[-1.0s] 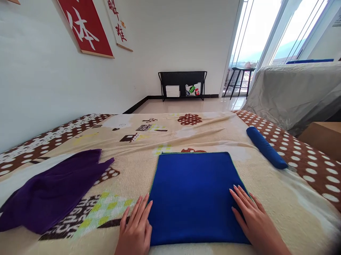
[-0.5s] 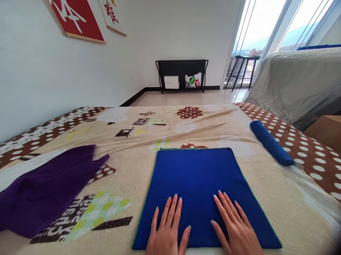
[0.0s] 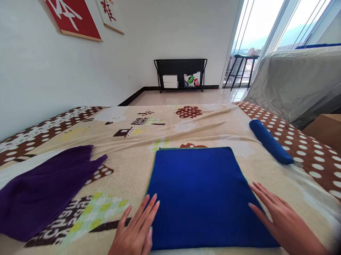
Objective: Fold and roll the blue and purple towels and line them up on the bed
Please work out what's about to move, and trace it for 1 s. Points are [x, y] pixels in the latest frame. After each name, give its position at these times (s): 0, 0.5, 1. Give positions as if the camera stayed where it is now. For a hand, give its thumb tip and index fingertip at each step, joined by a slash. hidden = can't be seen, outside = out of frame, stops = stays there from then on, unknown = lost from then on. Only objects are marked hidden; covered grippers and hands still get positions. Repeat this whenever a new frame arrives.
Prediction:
right hand: [247, 210]/[245, 186] [212, 159]/[212, 149] [225, 158]/[226, 147]

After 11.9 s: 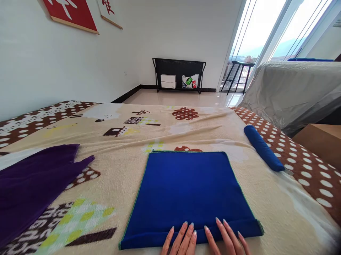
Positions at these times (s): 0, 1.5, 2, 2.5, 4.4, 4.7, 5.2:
blue towel with green trim: hidden [189, 190] [190, 189] [190, 190] [189, 188] [190, 185] [189, 182]

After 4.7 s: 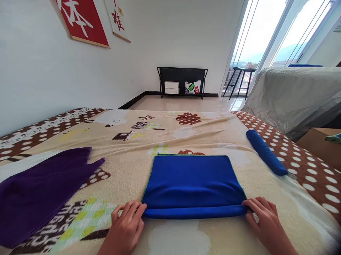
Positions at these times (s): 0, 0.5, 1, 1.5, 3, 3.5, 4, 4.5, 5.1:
left hand: [137, 215]/[147, 209] [164, 207]/[173, 197] [184, 210]/[194, 196] [175, 209]/[184, 192] [141, 204]/[141, 202] [143, 203]/[148, 194] [186, 211]/[197, 195] [167, 188]/[167, 173] [171, 173]/[169, 161]
right hand: [248, 211]/[243, 207] [234, 210]/[225, 200] [213, 205]/[203, 194] [219, 210]/[213, 191] [244, 197]/[243, 197] [243, 199]/[241, 193] [201, 213]/[192, 193] [222, 186]/[222, 171] [219, 173]/[218, 162]

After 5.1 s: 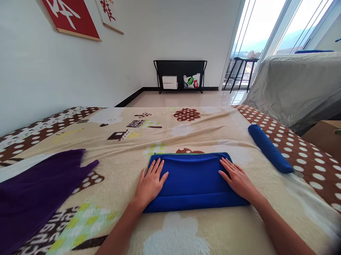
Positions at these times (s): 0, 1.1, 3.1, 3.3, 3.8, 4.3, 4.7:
blue towel with green trim: [192, 181] [192, 182] [194, 207] stops
left hand: [168, 174]/[165, 161] [138, 210]/[146, 200] unknown
right hand: [219, 173]/[218, 160] [247, 202]/[239, 192] [258, 226]/[250, 210] [226, 232]/[214, 217] [215, 232]/[204, 226] [226, 220]/[223, 202] [208, 231]/[196, 211]

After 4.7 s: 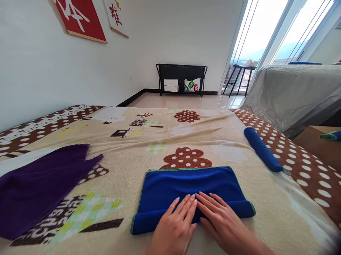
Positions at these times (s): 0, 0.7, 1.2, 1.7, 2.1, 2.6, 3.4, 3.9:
blue towel with green trim: [191, 198] [191, 196] [191, 196] [193, 196] [192, 194] [189, 207] [190, 206] [190, 204]
left hand: [191, 220]/[198, 201] [184, 194]/[188, 177] [158, 185]/[158, 169] [143, 213]/[153, 201] [138, 220]/[151, 210] [127, 230]/[136, 217] [182, 229]/[195, 213] [171, 221]/[173, 199]
right hand: [204, 217]/[194, 200] [199, 194]/[194, 178] [222, 181]/[218, 166] [245, 199]/[238, 188] [248, 213]/[240, 202] [254, 214]/[247, 203] [213, 225]/[201, 215] [219, 219]/[213, 198]

